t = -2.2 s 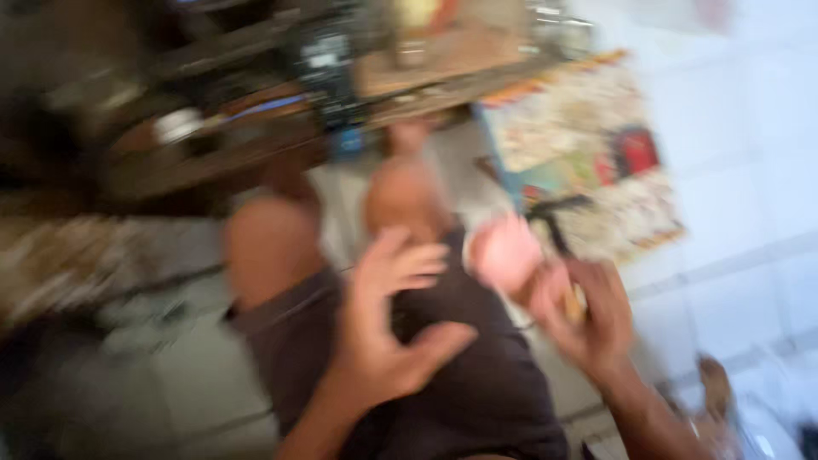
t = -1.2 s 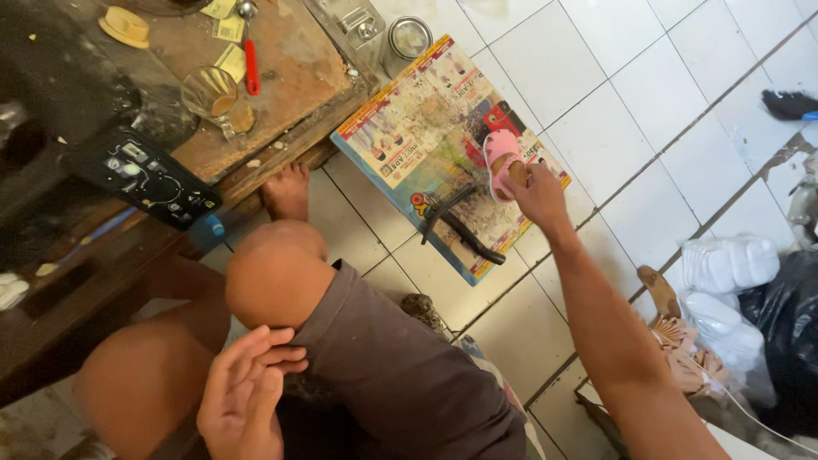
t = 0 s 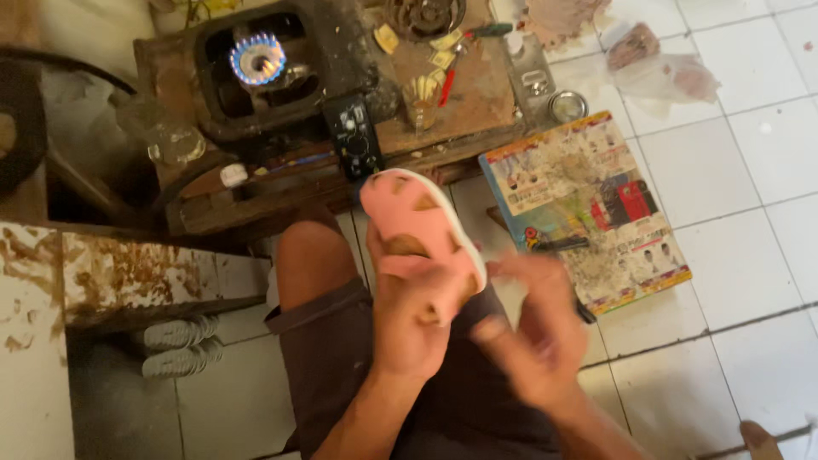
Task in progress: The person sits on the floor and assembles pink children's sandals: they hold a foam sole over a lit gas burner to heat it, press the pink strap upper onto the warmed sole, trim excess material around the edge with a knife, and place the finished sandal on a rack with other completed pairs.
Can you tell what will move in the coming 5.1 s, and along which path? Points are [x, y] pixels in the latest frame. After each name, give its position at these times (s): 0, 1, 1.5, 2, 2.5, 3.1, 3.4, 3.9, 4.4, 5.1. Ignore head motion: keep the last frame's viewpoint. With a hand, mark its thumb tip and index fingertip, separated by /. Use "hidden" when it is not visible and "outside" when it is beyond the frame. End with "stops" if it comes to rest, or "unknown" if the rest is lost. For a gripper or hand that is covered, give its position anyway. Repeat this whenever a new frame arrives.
pink sandal with white sole: [422, 240] [353, 279] outside outside outside outside hidden hidden hidden hidden
pink sandal upper on wooden last: hidden hidden hidden outside outside [306, 304] [357, 176] [336, 134] [310, 123] [251, 35]
left hand: [442, 273]/[393, 200] [342, 297]/[302, 237] outside outside outside outside unknown
right hand: [473, 327]/[498, 263] [399, 284]/[368, 261] [373, 217]/[364, 215] [373, 255]/[363, 237] [367, 267]/[354, 247] [298, 248]/[259, 290] [374, 130]/[330, 140] [365, 103]/[334, 118] [349, 140]/[342, 107] [244, 23]/[262, 31]

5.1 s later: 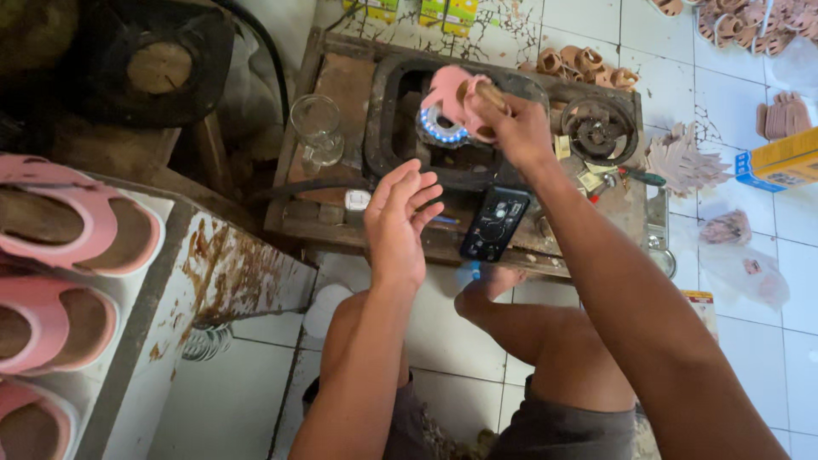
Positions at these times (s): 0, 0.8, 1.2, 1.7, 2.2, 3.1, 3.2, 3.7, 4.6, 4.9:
pink sandal upper on wooden last: [463, 102] outside outside outside outside [619, 333] [622, 313] [625, 296] [582, 285] [555, 285]
white foam sole: hidden hidden hidden hidden hidden hidden hidden hidden [410, 153] [476, 84]
left hand: [410, 179]/[415, 165] outside outside outside outside [355, 282]/[343, 278] [355, 301]/[348, 286] [355, 314]/[352, 298] [405, 182]/[405, 144] [496, 97]/[473, 20]
right hand: [469, 94]/[471, 100] outside/[541, 428] outside outside outside [674, 313]/[609, 295] [661, 287]/[600, 281] [672, 277]/[608, 257] [633, 264]/[576, 243] [590, 256]/[543, 240]

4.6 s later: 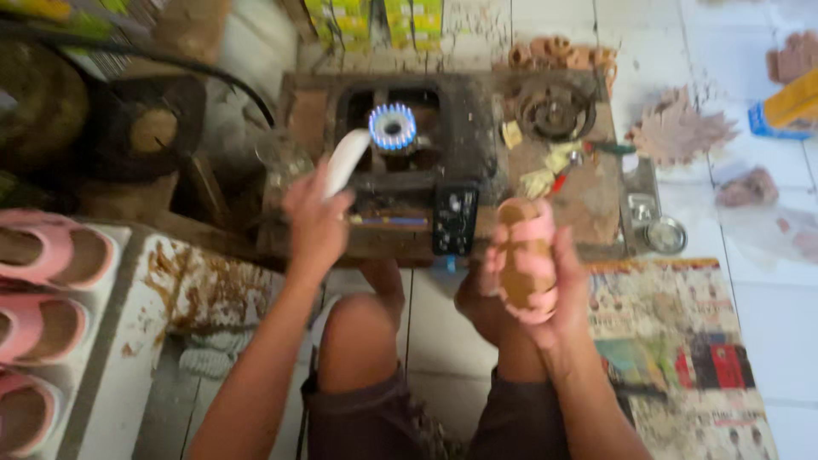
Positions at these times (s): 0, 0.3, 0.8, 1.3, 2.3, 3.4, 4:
pink sandal upper on wooden last: [527, 259] [496, 262] [488, 264] [495, 255] [380, 102] [397, 123] [507, 351]
white foam sole: [345, 162] [390, 91] [339, 116] [375, 110] [294, 136] [305, 141] [409, 306]
left hand: [347, 189]/[337, 155] [412, 99]/[370, 38] [349, 99]/[336, 86] [389, 128]/[352, 82] [259, 120]/[264, 109] [256, 119]/[268, 105] [355, 277]/[398, 243]
right hand: [570, 230]/[515, 220] [522, 228]/[481, 222] [516, 230]/[477, 224] [514, 221]/[487, 211] [356, 98]/[379, 80] [380, 114]/[404, 107] [545, 328]/[493, 296]

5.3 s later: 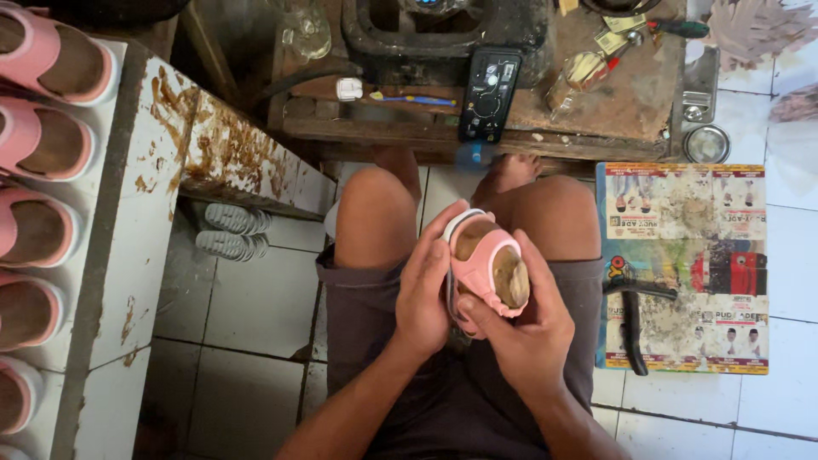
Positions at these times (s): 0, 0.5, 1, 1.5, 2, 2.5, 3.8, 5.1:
pink sandal upper on wooden last: [488, 271] [479, 318] [473, 334] [468, 337] [473, 336] [478, 345] [518, 384] [489, 423]
white foam sole: [455, 236] [458, 265] [452, 281] [445, 287] [445, 291] [448, 308] [511, 327] [485, 370]
left hand: [439, 244]/[461, 207] [421, 289]/[458, 248] [416, 306]/[454, 267] [409, 314]/[446, 272] [416, 311]/[446, 275] [419, 331]/[445, 288] [468, 377]/[507, 323] [453, 380]/[479, 382]
right hand: [464, 301]/[522, 240] [441, 341]/[522, 289] [438, 353]/[512, 303] [433, 359]/[503, 308] [435, 352]/[497, 300] [434, 363]/[484, 306] [507, 413]/[496, 391] [499, 425]/[516, 375]

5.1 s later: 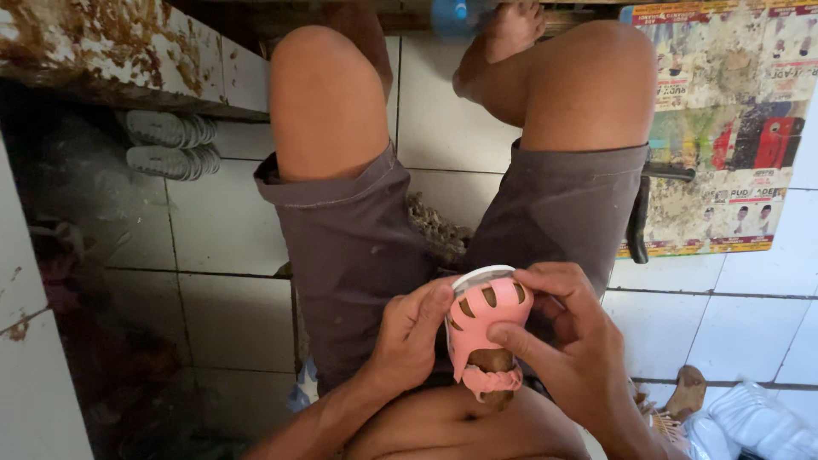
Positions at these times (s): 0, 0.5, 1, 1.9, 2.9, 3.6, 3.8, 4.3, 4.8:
pink sandal upper on wooden last: [487, 332] [483, 339] [449, 272] [511, 9] [458, 244] [458, 254] [462, 237] [560, 253] [534, 254]
white foam sole: [481, 276] [476, 295] [485, 245] [513, 56] [507, 221] [505, 221] [494, 185] [505, 232] [497, 199]
left hand: [443, 292]/[474, 289] [468, 337]/[478, 300] [443, 262]/[452, 195] [547, 61]/outside [422, 220]/[454, 138] [467, 269]/[468, 173] [488, 258]/[480, 156] [491, 212]/[511, 177] [492, 228]/[503, 179]
right hand: [497, 334]/[517, 280] [491, 348]/[520, 289] [527, 317]/[489, 237] [549, 79]/[574, 11] [532, 253]/[546, 169] [529, 258]/[531, 196] [524, 265]/[532, 206] [647, 292]/[565, 179] [588, 291]/[553, 184]

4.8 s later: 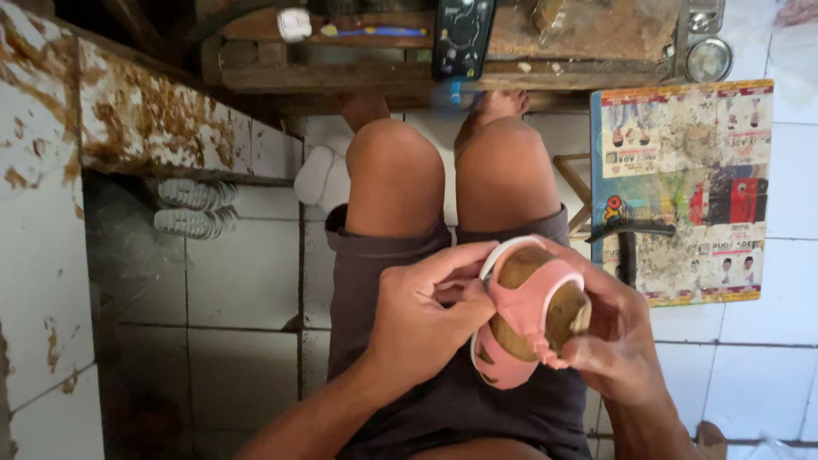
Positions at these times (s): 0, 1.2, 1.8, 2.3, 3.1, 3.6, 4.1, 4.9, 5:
pink sandal upper on wooden last: [527, 314] [447, 238] [449, 249] [443, 242] [469, 270] [471, 272] [467, 264] stops
white foam sole: [492, 266] [491, 230] [495, 240] [478, 220] [504, 256] [510, 261] [502, 252] stops
black metal cobbler's hammer: [628, 249] [628, 249] [628, 249] [628, 249] [636, 236] [611, 226] [617, 279] [619, 332] [619, 346]
left hand: [488, 291]/[496, 249] [452, 295]/[436, 199] [463, 303]/[426, 204] [469, 299]/[407, 216] [448, 242]/[458, 191] [465, 265]/[482, 211] [463, 259]/[480, 209] [439, 229]/[464, 194] [429, 225]/[454, 193]
right hand: [573, 349]/[540, 251] [525, 313]/[524, 269] [519, 307]/[518, 272] [483, 367]/[521, 244] [618, 241]/[625, 210] [561, 244]/[524, 232] [554, 293]/[530, 270] [570, 346]/[530, 317] [574, 345]/[545, 310]

